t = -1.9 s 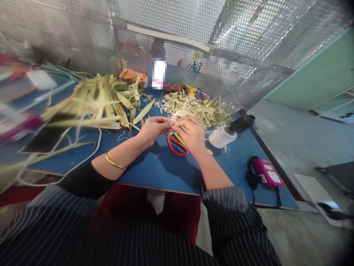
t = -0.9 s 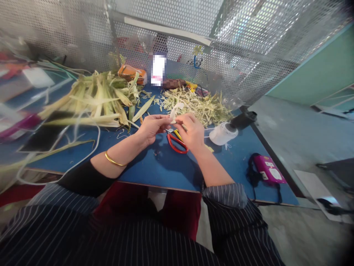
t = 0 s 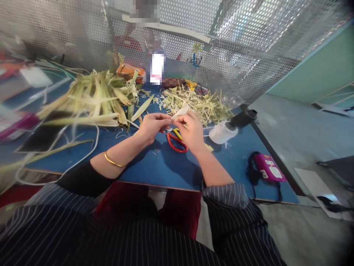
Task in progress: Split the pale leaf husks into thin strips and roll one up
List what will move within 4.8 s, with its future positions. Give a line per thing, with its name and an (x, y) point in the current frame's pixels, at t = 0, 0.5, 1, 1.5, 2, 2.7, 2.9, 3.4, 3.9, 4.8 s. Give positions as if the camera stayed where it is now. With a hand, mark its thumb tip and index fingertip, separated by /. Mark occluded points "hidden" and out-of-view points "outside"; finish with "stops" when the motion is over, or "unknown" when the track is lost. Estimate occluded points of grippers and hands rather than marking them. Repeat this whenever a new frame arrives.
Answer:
pale corn husk strip: (180, 112) (182, 112) (179, 112) (177, 111) (180, 111) (176, 121) (172, 115) (177, 112) (179, 115) (176, 113)
right hand: (176, 122)/(176, 124) (177, 123)/(180, 120) (177, 123)/(181, 119) (176, 122)/(172, 121) (177, 120)/(176, 123) (180, 121)/(179, 121) (178, 121)/(176, 121) (178, 120)/(177, 122) (178, 119)/(179, 121) (177, 122)/(174, 124)

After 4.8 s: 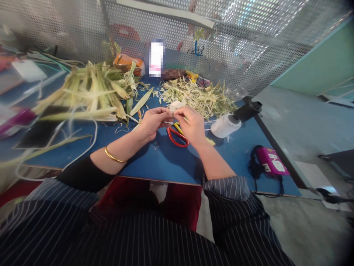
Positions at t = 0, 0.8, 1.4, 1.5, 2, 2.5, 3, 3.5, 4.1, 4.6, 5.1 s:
pale corn husk strip: (176, 106) (174, 110) (177, 113) (176, 114) (172, 111) stops

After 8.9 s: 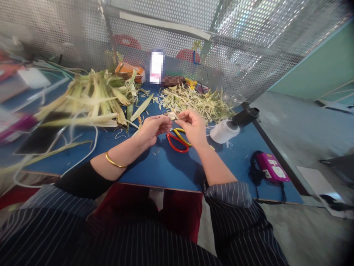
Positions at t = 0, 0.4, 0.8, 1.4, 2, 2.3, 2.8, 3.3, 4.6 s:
pale corn husk strip: (172, 116) (174, 118) (177, 117) (176, 116) (174, 119) (176, 119) (176, 119) (174, 123) (174, 120)

